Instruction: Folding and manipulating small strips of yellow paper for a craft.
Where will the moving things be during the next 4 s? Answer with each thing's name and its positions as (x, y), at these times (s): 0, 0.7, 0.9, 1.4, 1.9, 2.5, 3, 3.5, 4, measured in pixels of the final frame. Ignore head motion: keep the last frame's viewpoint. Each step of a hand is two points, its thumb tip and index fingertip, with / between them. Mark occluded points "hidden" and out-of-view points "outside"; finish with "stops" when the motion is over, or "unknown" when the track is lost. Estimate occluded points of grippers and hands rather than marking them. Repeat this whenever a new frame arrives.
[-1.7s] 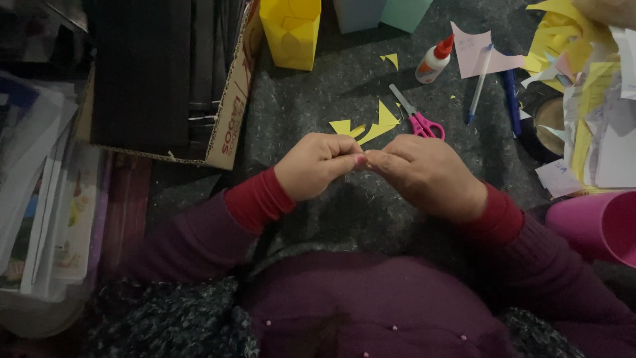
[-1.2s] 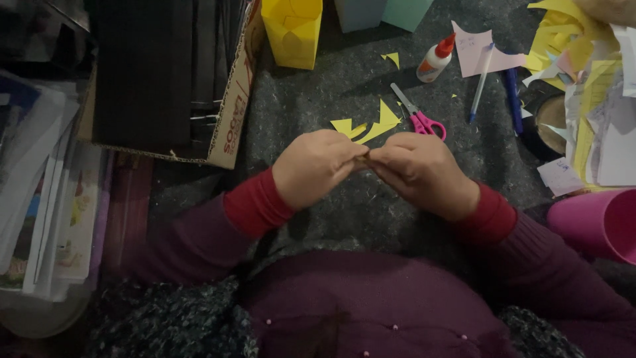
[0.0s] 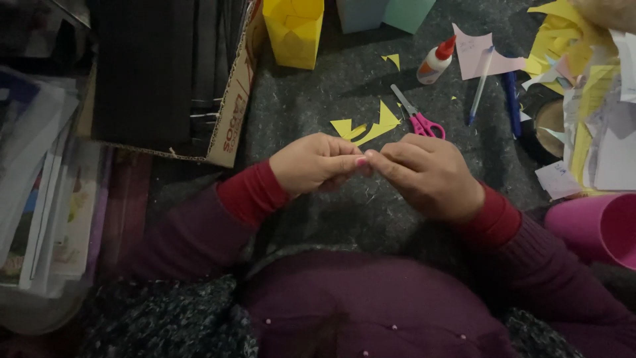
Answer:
left hand: (363, 160)/(358, 178) (358, 159)/(363, 153) (356, 162)/(360, 158) (358, 158)/(367, 154) (366, 164)/(365, 177) (357, 147)/(364, 145) (358, 151)/(365, 168) (360, 151)/(368, 159) (357, 141)/(373, 137)
right hand: (380, 159)/(362, 151) (374, 157)/(378, 182) (371, 160)/(380, 185) (371, 164)/(369, 176) (376, 156)/(363, 148) (385, 146)/(382, 150) (366, 159)/(369, 153) (375, 158)/(378, 145) (386, 145)/(386, 154)

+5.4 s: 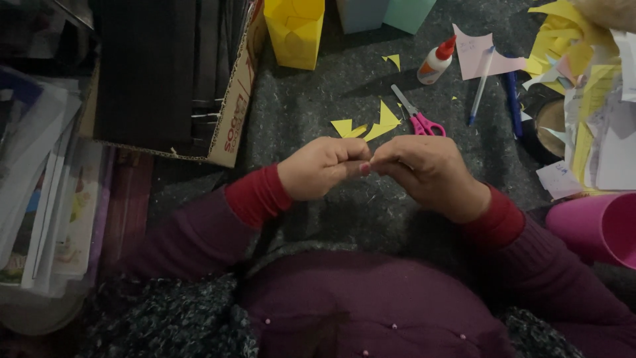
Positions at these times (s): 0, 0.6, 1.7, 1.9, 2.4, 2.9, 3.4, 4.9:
twisted yellow paper strip: hidden (373, 163) (371, 150) (340, 111) (367, 105) (358, 115) (349, 109) (350, 111)
left hand: (369, 163)/(370, 174) (364, 163)/(365, 164) (361, 157)/(361, 174) (343, 109)/(348, 137) (335, 81)/(351, 80) (377, 121)/(377, 107) (370, 111)/(368, 104) (380, 116)/(380, 114)
right hand: (377, 163)/(372, 164) (379, 154)/(387, 186) (376, 153)/(385, 170) (354, 167)/(350, 143) (390, 115)/(392, 102) (382, 123)/(390, 111) (392, 118)/(396, 100) (386, 126)/(387, 121)

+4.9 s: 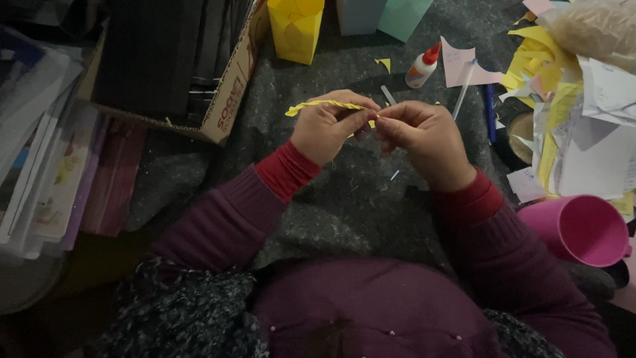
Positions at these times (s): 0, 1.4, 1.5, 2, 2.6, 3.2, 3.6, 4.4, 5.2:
right hand: (379, 123)/(380, 119) (375, 121)/(373, 117) (374, 122)/(372, 118) (380, 120)/(379, 117) (387, 108)/(382, 133) (385, 114)/(378, 136) (382, 114)/(379, 137) (388, 106)/(379, 130) (383, 113)/(377, 134)

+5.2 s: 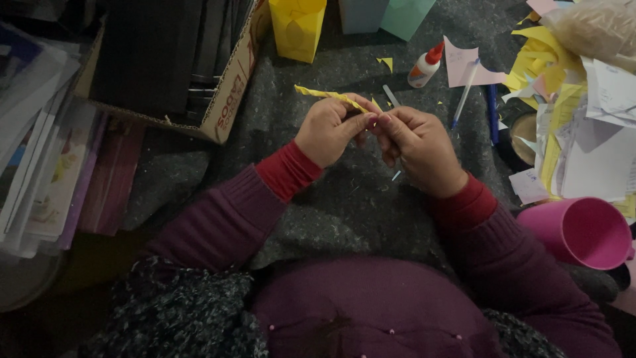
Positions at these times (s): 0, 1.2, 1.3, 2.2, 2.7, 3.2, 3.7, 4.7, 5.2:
twisted yellow paper strip: (353, 103) (357, 96) (358, 95) (366, 103) (369, 102) (375, 109) (382, 112) (381, 133) (386, 138)
left hand: (374, 116)/(377, 113) (366, 100)/(373, 96) (361, 96)/(369, 93) (374, 111)/(375, 112) (376, 111)/(376, 114) (373, 99)/(376, 90) (376, 109)/(382, 100) (365, 98)/(372, 101) (361, 91)/(366, 88)
right hand: (385, 114)/(379, 134) (387, 114)/(384, 121) (383, 115)/(381, 120) (377, 121)/(374, 128) (379, 120)/(377, 128) (381, 125)/(381, 134) (383, 117)/(381, 130) (376, 122)/(372, 134) (379, 123)/(374, 135)

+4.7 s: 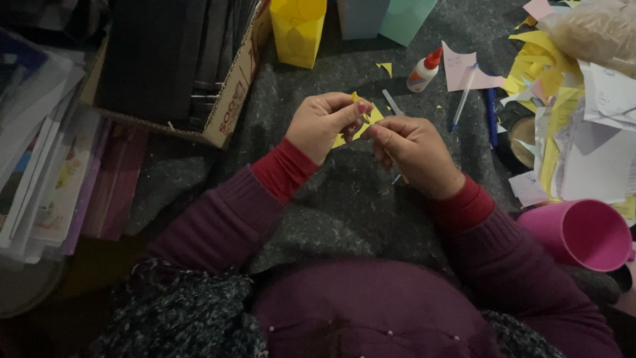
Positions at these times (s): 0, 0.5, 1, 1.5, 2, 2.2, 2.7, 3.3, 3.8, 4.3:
twisted yellow paper strip: (378, 137) (381, 144) (394, 137) (391, 148) (399, 160) (399, 163) (393, 167) (397, 95) (419, 103) (446, 114)
twisted yellow paper strip: hidden (331, 141) (331, 141) (331, 141) (331, 141) (331, 141) (331, 141) (331, 141) (347, 110) (365, 120)
left hand: (362, 104)/(368, 107) (358, 97)/(363, 95) (354, 98)/(367, 82) (358, 108)/(364, 101) (373, 130)/(380, 116) (371, 130)/(376, 123) (370, 121)/(372, 123) (352, 108)/(350, 98) (345, 114)/(341, 116) (366, 131)/(369, 132)
right hand: (373, 127)/(369, 139) (376, 128)/(371, 140) (393, 113)/(381, 131) (386, 123)/(376, 145) (383, 127)/(376, 148) (382, 130)/(377, 150) (374, 129)/(369, 147) (403, 100)/(400, 114) (398, 112)/(401, 99) (374, 125)/(372, 116)

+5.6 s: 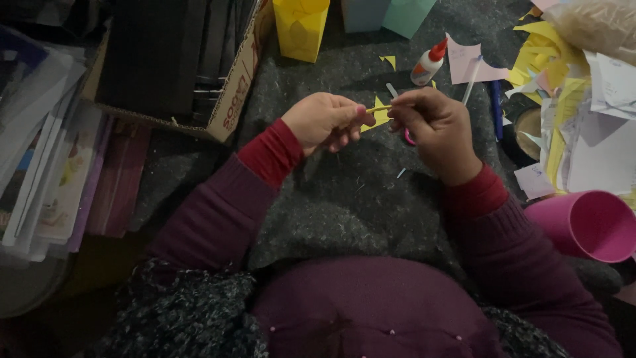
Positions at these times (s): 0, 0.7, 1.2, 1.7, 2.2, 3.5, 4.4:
twisted yellow paper strip: (376, 108) (381, 117) (378, 123) (382, 123) (379, 116) (373, 122) (370, 121)
left hand: (361, 106)/(366, 123) (372, 116)/(382, 113) (369, 123)/(371, 130) (375, 125)/(382, 124) (373, 118)/(373, 119) (370, 123)/(372, 120) (370, 125)/(370, 126)
right hand: (396, 108)/(396, 104) (393, 119)/(390, 111) (399, 114)/(389, 115) (389, 118)/(387, 140) (390, 118)/(383, 115) (388, 120)/(383, 122) (382, 121)/(375, 120)

